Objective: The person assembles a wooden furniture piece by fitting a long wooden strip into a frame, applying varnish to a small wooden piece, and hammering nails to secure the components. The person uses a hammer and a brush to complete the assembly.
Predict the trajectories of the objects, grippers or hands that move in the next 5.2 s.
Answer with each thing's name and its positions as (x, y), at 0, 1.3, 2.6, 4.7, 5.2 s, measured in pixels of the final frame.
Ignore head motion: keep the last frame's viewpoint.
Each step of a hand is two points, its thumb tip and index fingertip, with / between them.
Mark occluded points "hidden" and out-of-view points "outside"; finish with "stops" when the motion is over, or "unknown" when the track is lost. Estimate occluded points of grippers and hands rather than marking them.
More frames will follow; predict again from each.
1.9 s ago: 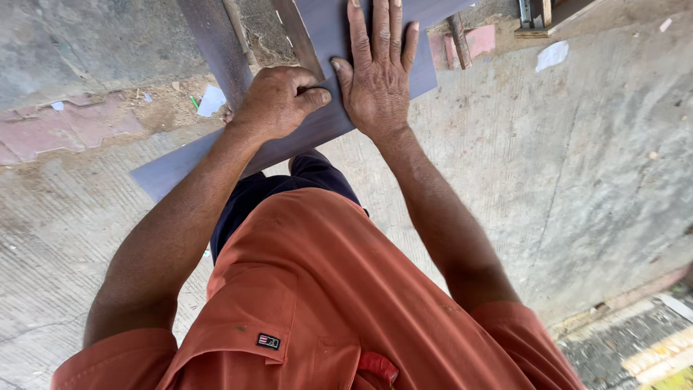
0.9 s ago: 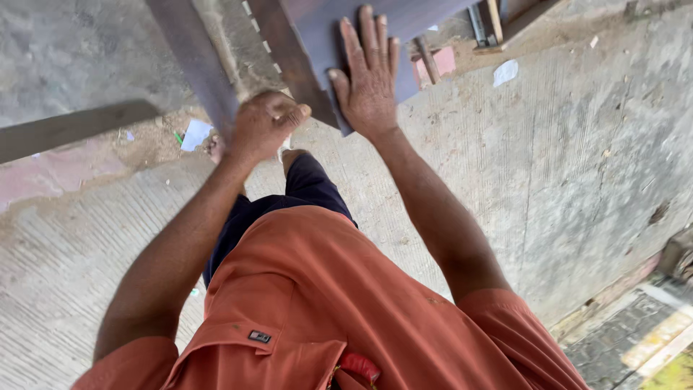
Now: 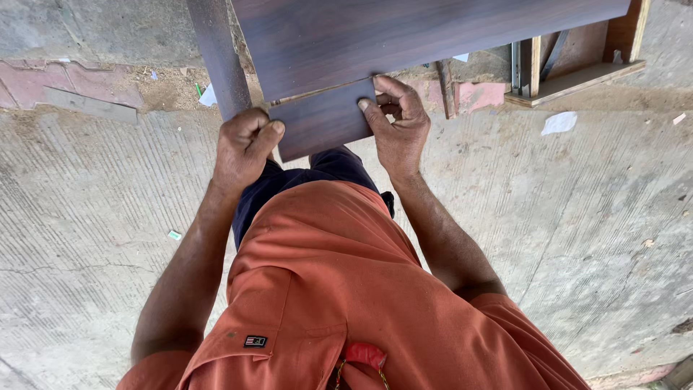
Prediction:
small rectangular laminate piece: (322, 119) (321, 118) (395, 194) outside (682, 98)
round metal tin lid: hidden hidden hidden outside (674, 57)
left hand: (280, 123)/(266, 144) (286, 97)/(265, 125) (364, 217)/(356, 213) outside (653, 86)/outside
right hand: (364, 103)/(377, 80) (359, 80)/(392, 48) (420, 192)/(434, 159) outside outside/(679, 62)

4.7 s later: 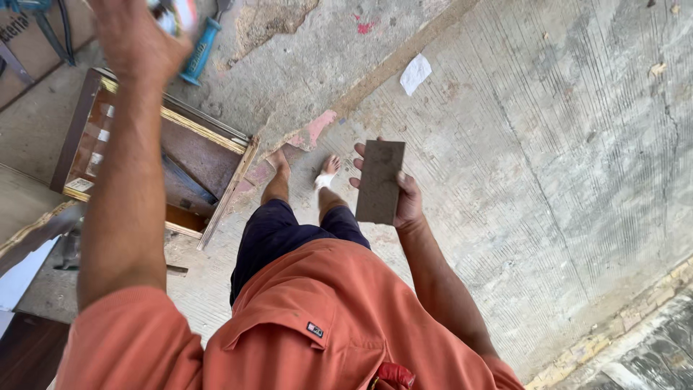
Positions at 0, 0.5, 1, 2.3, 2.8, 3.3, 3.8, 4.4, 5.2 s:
small rectangular laminate piece: (380, 182) (336, 117) (318, 122) (289, 114) (280, 110) (281, 111) (304, 107) (298, 113) (293, 88)
red and white adhesive tin: (175, 15) (294, 93) (285, 95) (289, 90) stops
round metal tin lid: (165, 13) (289, 95) (274, 103) (258, 87) (260, 71) (262, 69) (280, 77) (279, 80) (253, 75)
thin flat spreader strip: hidden (293, 97) (277, 103) (250, 65) (256, 66) (260, 63) (279, 69) (272, 71) hidden
left hand: (189, 25)/outside (311, 120)/(277, 59) (290, 118)/(256, 74) (252, 81)/(249, 76) (267, 71)/(264, 69) (269, 67)/(265, 60) (284, 82)/(278, 62) (278, 78)/(273, 68) (174, 77)/(161, 64)
right hand: (400, 170)/(375, 130) (340, 89)/(311, 81) (326, 107)/(300, 91) (274, 114)/(268, 62) (268, 112)/(259, 59) (268, 115)/(260, 57) (289, 101)/(287, 47) (276, 112)/(272, 52) (282, 87)/(275, 24)

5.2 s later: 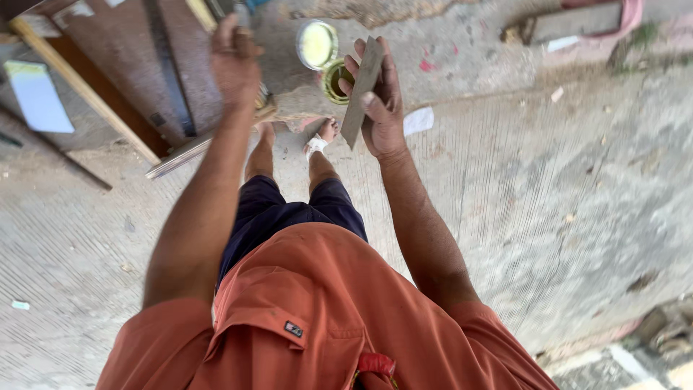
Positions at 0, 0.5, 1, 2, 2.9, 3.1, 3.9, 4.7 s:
small rectangular laminate piece: (362, 92) (405, 129) (410, 140) (358, 127) (364, 145) (361, 148) (365, 146) (345, 171)
thin flat spreader strip: hidden hidden hidden (350, 104) (322, 101) (350, 132) (313, 100) (318, 143)
left hand: outside (339, 69)/(340, 70) (337, 65)/(337, 74) (336, 106)/(336, 102) (309, 110)/(307, 109) (328, 138)/(330, 131) (302, 120)/(301, 113) (307, 132)/(301, 122)
right hand: (361, 89)/(378, 24) (447, 117)/(400, 82) (448, 124)/(395, 100) (369, 120)/(356, 88) (375, 149)/(361, 118) (373, 152)/(359, 121) (380, 154)/(367, 118) (365, 170)/(359, 150)

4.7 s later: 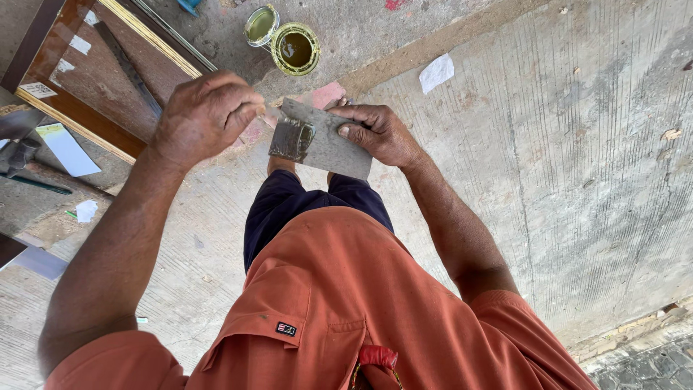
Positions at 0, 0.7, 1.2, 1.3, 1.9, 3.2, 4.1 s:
small rectangular laminate piece: (322, 139) (314, 103) (316, 92) (316, 94) (322, 91) (324, 83) (336, 76)
thin flat spreader strip: (279, 117) (268, 81) (315, 129) (315, 129) hidden (314, 111) (274, 92)
left hand: (264, 108)/(256, 101) (252, 102)/(247, 96) (298, 138)/(297, 132) (296, 139)/(295, 133) (268, 92)/(272, 76) (296, 118)/(295, 112) (264, 106)/(266, 102)
right hand: (341, 132)/(331, 114) (339, 97)/(333, 86) (343, 89)/(336, 75) (345, 90)/(338, 76) (351, 89)/(344, 74) (351, 81)/(344, 63) (350, 88)/(353, 74)

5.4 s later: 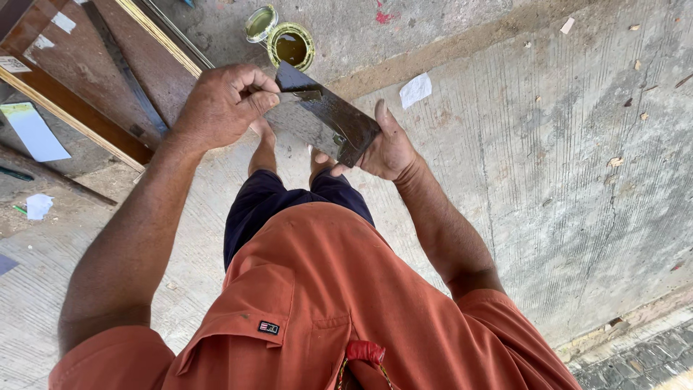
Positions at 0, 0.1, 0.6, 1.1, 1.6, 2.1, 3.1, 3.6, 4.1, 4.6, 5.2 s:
small rectangular laminate piece: (325, 114) (325, 117) (322, 115) (334, 105) (336, 85) (327, 103) (324, 112) (329, 100) (327, 105) (322, 121) (316, 146)
thin flat spreader strip: (300, 94) (301, 98) (283, 74) (272, 115) (339, 137) (301, 96) (294, 102) (308, 127) (289, 113) (274, 88) (278, 70)
left hand: (277, 100)/(273, 96) (279, 102)/(275, 97) (256, 76)/(250, 75) (251, 122)/(247, 121) (317, 148)/(310, 144) (280, 103)/(273, 113) (271, 117)/(264, 125) (287, 132)/(278, 134) (271, 124)/(266, 126) (255, 89)/(248, 95) (254, 73)/(249, 78)
right hand: (389, 99)/(322, 111) (389, 104)/(325, 116) (375, 122)/(326, 127) (383, 114)/(334, 111) (388, 116)/(340, 114) (381, 138)/(332, 131) (382, 134)/(339, 118) (385, 132)/(349, 106) (385, 130)/(346, 106) (380, 139)/(344, 111) (374, 140)/(335, 131)

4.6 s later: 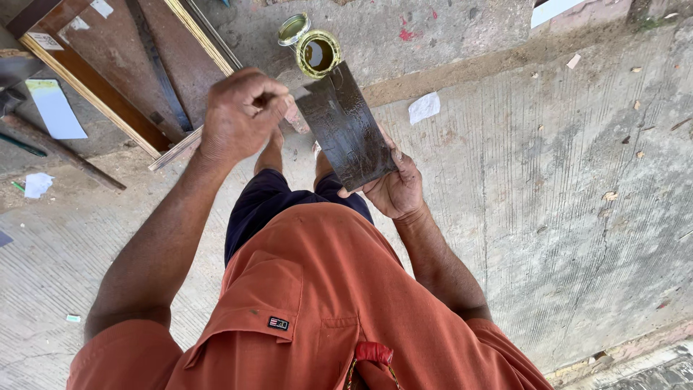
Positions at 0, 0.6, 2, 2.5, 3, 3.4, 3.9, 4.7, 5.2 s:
small rectangular laminate piece: (345, 127) (335, 151) outside hidden hidden hidden hidden hidden hidden
round metal tin lid: (293, 29) (293, 29) (293, 29) (293, 29) (293, 29) (293, 29) (293, 29) (313, 50) (322, 56)
thin flat spreader strip: (303, 91) (311, 74) (133, 140) (138, 157) (159, 131) (183, 99) (247, 73) (273, 30) (297, 38)
left hand: (285, 90)/(278, 95) (289, 75)/(283, 79) (135, 149)/(140, 152) (130, 155)/(137, 159) (158, 147)/(162, 147) (181, 114)/(183, 107) (241, 88)/(243, 78) (281, 29)/(284, 31) (300, 40)/(301, 42)
right hand: (399, 149)/(367, 120) (392, 150)/(354, 138) outside unknown

